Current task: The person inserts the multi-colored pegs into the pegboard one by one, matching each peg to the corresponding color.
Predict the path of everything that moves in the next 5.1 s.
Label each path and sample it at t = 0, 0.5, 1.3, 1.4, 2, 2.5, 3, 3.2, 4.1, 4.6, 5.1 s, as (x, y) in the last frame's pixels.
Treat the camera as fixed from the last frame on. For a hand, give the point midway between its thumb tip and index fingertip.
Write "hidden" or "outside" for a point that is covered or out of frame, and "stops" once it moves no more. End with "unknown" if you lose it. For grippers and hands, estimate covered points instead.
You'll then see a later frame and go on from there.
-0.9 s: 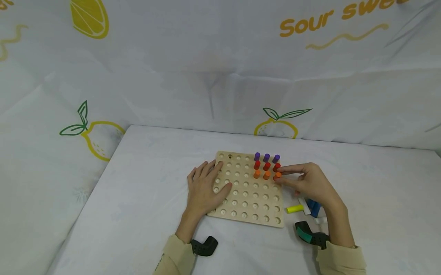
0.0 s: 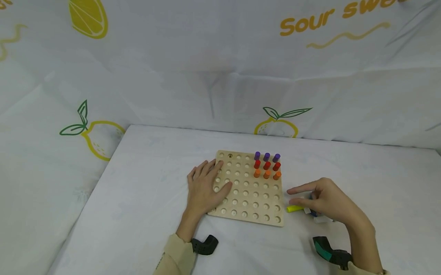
yellow peg: (295, 209) (295, 207) (291, 195) (291, 195) (288, 187) (284, 181) (278, 176) (273, 177) (257, 180) stops
right hand: (294, 200) (295, 211) (292, 200) (292, 200) (293, 192) (290, 186) (282, 181) (277, 180) (261, 184) stops

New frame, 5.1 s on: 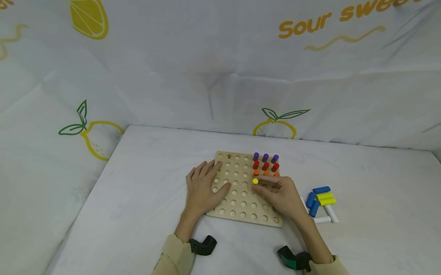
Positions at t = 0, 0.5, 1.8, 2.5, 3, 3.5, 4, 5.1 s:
yellow peg: (325, 196) (325, 196) (325, 196) (325, 196) (323, 197) (324, 194) (324, 191) (324, 187)
right hand: (258, 186) (258, 187) (293, 191) (324, 197) (329, 197) (327, 195) (326, 194) (326, 189)

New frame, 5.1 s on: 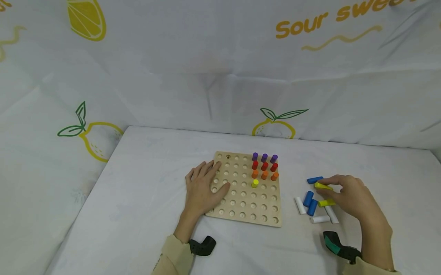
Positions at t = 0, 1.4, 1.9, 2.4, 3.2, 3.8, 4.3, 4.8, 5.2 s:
yellow peg: (322, 186) (305, 178) (292, 177) (282, 178) (270, 180) (266, 183) stops
right hand: (326, 189) (308, 182) (295, 179) (285, 182) (273, 183) (268, 186) (268, 188) (267, 188) (271, 187)

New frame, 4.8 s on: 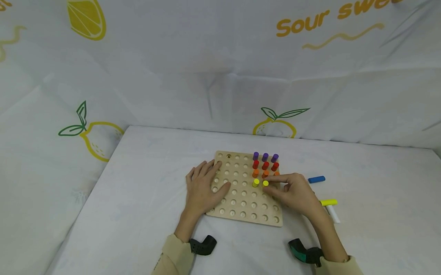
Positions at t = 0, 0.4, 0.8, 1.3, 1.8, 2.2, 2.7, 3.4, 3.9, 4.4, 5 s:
yellow peg: (329, 202) (329, 202) hidden hidden hidden (328, 201) (326, 197) (327, 193) (325, 190) (321, 186) (316, 181)
right hand: (268, 187) (272, 187) (283, 188) (305, 194) (321, 198) (326, 201) (327, 199) (328, 195) (326, 192) (324, 189) (320, 185)

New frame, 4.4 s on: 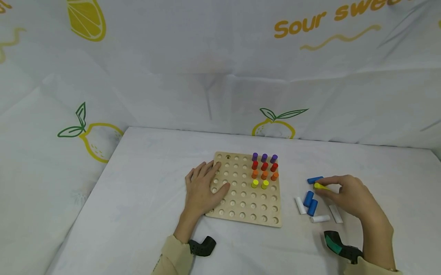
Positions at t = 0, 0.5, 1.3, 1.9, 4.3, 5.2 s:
yellow peg: (320, 186) (315, 181) (304, 179) (296, 180) (276, 185) (275, 185)
right hand: (323, 189) (319, 185) (309, 183) (300, 183) (280, 189) (310, 184)

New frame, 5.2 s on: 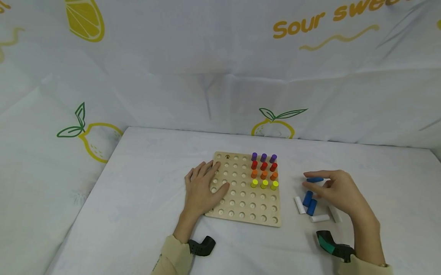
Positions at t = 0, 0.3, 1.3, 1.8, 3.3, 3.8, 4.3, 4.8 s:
blue peg: (315, 180) (315, 180) (314, 182) (313, 181) (282, 184) (273, 187) (260, 191) (255, 194)
right hand: (309, 183) (313, 184) (314, 185) (312, 184) (285, 190) (276, 192) (265, 196) (259, 199)

